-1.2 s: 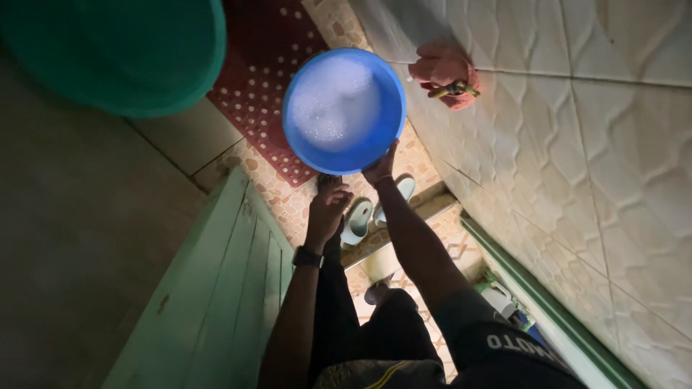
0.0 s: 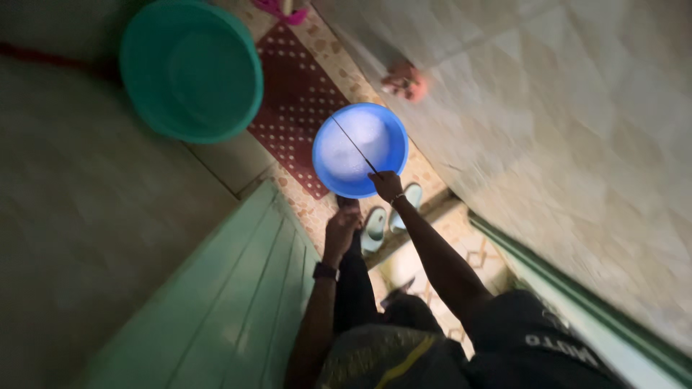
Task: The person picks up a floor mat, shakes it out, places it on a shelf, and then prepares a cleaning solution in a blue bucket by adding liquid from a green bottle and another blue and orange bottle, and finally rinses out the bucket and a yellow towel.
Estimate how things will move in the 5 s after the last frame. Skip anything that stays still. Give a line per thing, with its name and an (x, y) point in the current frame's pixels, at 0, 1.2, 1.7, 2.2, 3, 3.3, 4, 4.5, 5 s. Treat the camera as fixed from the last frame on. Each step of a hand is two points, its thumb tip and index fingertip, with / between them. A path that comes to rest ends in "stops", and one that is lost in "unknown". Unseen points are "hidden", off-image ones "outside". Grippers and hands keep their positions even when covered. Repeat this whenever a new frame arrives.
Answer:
blue bucket: (360, 150) outside outside outside outside outside outside outside outside
left hand: (358, 217)/(359, 212) outside outside outside outside outside outside outside outside
right hand: (364, 173)/(372, 182) outside outside outside outside outside outside outside outside

